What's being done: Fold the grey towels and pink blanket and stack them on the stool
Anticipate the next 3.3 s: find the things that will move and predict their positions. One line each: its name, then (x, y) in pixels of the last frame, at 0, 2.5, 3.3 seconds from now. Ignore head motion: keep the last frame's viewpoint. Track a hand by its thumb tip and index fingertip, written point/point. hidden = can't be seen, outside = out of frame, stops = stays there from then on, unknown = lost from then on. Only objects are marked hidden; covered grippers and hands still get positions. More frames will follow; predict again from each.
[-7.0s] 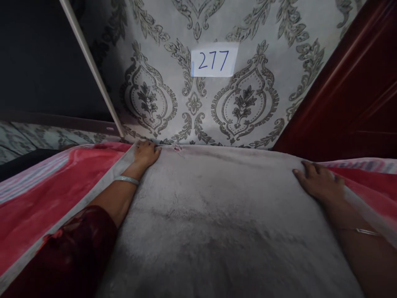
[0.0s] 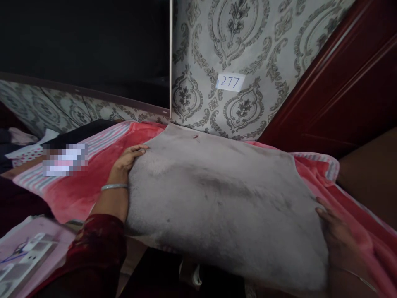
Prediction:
grey plush towel: (223, 199) (208, 190) (207, 190)
left hand: (148, 153)/(149, 149) (159, 155)/(160, 153) (190, 167)/(192, 167)
right hand: (312, 207)/(310, 199) (323, 204)/(316, 197) (244, 183)/(239, 179)

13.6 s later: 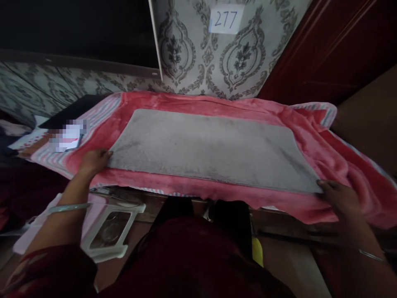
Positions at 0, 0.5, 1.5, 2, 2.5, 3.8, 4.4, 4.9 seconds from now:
grey plush towel: (211, 147) (204, 143) stops
left hand: (111, 154)/(110, 158) (111, 145)/(105, 148) (199, 156)/(200, 144) (197, 157)/(200, 144) (200, 161)/(201, 148) (164, 119)/(159, 117) (171, 123)/(167, 117) (171, 122)/(166, 116)
right hand: (318, 181)/(313, 185) (321, 177)/(318, 179) (270, 148)/(273, 140) (261, 133)/(264, 127) (264, 136)/(267, 131) (263, 137)/(266, 132) (203, 130)/(203, 123) (283, 136)/(283, 131)

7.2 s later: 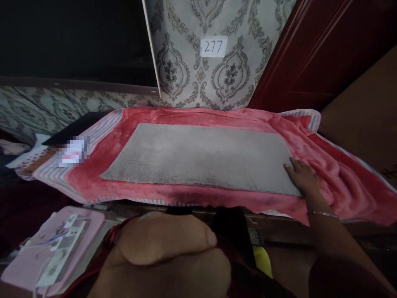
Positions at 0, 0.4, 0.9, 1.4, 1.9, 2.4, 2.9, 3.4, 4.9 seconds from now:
right hand: (287, 164)/(291, 160) (286, 164)/(290, 160) (287, 164)/(291, 160) (246, 170)/(242, 162) (226, 186)/(220, 177) (231, 184)/(221, 179) (252, 173)/(253, 158) (256, 174)/(256, 163) (282, 166)/(285, 160)

